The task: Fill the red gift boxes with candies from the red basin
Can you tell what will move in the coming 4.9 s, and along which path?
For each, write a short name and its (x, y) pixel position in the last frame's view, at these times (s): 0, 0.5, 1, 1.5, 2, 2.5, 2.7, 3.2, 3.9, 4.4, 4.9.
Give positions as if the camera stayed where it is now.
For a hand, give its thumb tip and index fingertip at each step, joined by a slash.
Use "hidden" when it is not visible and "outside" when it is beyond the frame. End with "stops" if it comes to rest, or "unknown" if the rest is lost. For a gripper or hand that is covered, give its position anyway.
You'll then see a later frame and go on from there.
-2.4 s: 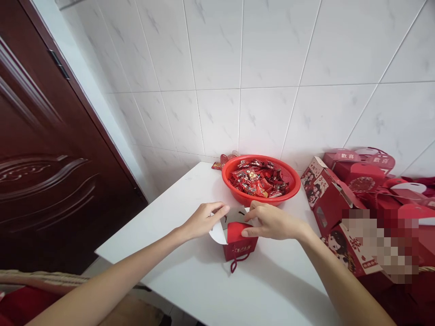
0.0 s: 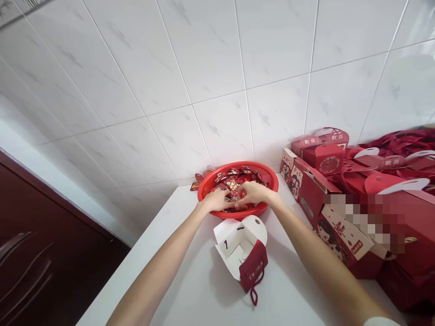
red candy packets with white label: hidden hidden hidden (242, 203) (230, 180) (233, 183) (233, 184) (234, 187) (237, 182) (242, 184) (243, 187)
left hand: (237, 205)/(231, 199) (233, 214)/(234, 198) (232, 214)/(235, 207) (234, 211)/(237, 207) (234, 186)/(230, 177) (236, 192)/(232, 178) (236, 194)/(228, 173) (239, 195)/(238, 184) (238, 189)/(239, 181) (240, 190)/(242, 190) (236, 190)/(233, 175)
right hand: (238, 205)/(242, 199) (256, 177)/(252, 177) (245, 212)/(239, 198) (246, 179)/(245, 166) (234, 188)/(233, 181) (238, 182)/(242, 178) (237, 185)/(242, 181) stops

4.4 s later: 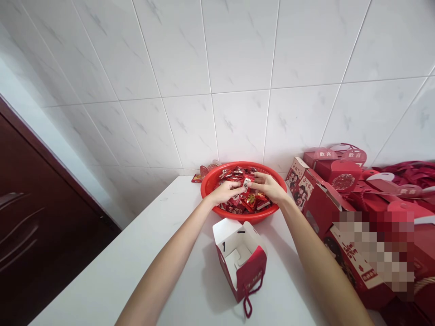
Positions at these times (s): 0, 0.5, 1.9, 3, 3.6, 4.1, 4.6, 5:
small red gift box with gold emblem and cord handles: (241, 260) (241, 260) (241, 260) (241, 260) (245, 268) stops
red candy packets with white label: (248, 184) (249, 187) (257, 179) (260, 171) (238, 269) (238, 269) hidden hidden
left hand: (248, 190)/(250, 190) (244, 189)/(242, 173) (228, 208)/(233, 195) (245, 203)/(247, 199) (217, 265)/(223, 245) (214, 270)/(230, 242) (224, 278)/(231, 260) (236, 270)/(240, 259)
right hand: (246, 183)/(246, 179) (248, 185)/(249, 179) (255, 176)/(257, 174) (261, 165)/(262, 166) (223, 237)/(233, 235) (254, 265)/(252, 245) (257, 260)/(253, 251) (252, 283)/(269, 276)

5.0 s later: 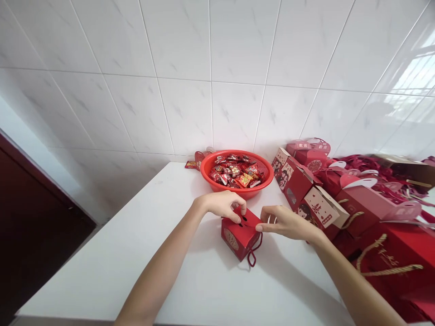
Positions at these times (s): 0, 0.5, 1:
left hand: (241, 224)/(242, 218) (239, 230)/(236, 215) (249, 205)/(254, 194)
right hand: (254, 228)/(263, 227) (257, 232)/(262, 237) (280, 201)/(280, 208)

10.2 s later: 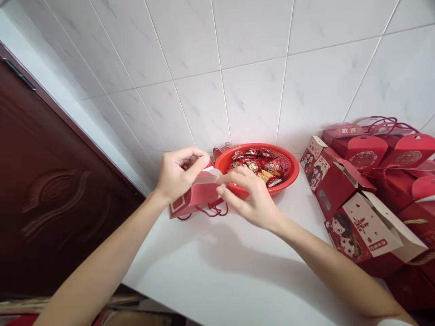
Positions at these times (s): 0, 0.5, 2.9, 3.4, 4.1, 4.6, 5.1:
pinkish-red gift box with white lining and cord handles: (196, 194) (218, 219) (244, 225) stops
dark red wrapped candies: hidden hidden hidden (253, 178) (255, 179) (258, 168) (258, 173)
left hand: (206, 159)/(206, 167) (226, 187)/(229, 196) (247, 183)/(246, 187) (252, 190)/(251, 178) (250, 190)/(250, 190) (255, 162)/(255, 165) (252, 165)/(256, 164)
right hand: (217, 193)/(214, 196) (234, 201)/(231, 202) (261, 169)/(260, 170) (254, 187)/(257, 177) (256, 189)/(254, 178) (258, 164)/(256, 162) (256, 166)/(255, 166)

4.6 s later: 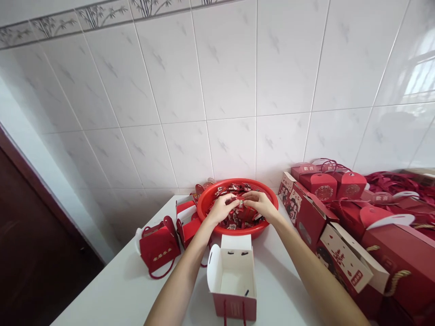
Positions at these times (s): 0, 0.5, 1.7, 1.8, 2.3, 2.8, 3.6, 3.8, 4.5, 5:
dark red wrapped candies: (243, 206) (244, 211) (247, 209) (246, 209) (246, 210) (233, 207) hidden hidden hidden hidden
left hand: (240, 200)/(240, 203) (237, 204)/(241, 202) (243, 200)/(241, 205) (242, 200)/(240, 206) (240, 204)/(242, 200) (239, 211)/(247, 195) (233, 226)/(234, 212) (231, 226)/(231, 209) (236, 208)/(237, 207) (234, 203)/(235, 198)
right hand: (243, 202)/(241, 200) (241, 205)/(241, 204) (241, 201)/(245, 200) (241, 201)/(245, 200) (241, 200)/(242, 203) (235, 206)/(238, 207) (239, 207)/(246, 206) (241, 201)/(247, 201) (243, 199)/(248, 200) (240, 202)/(246, 203)

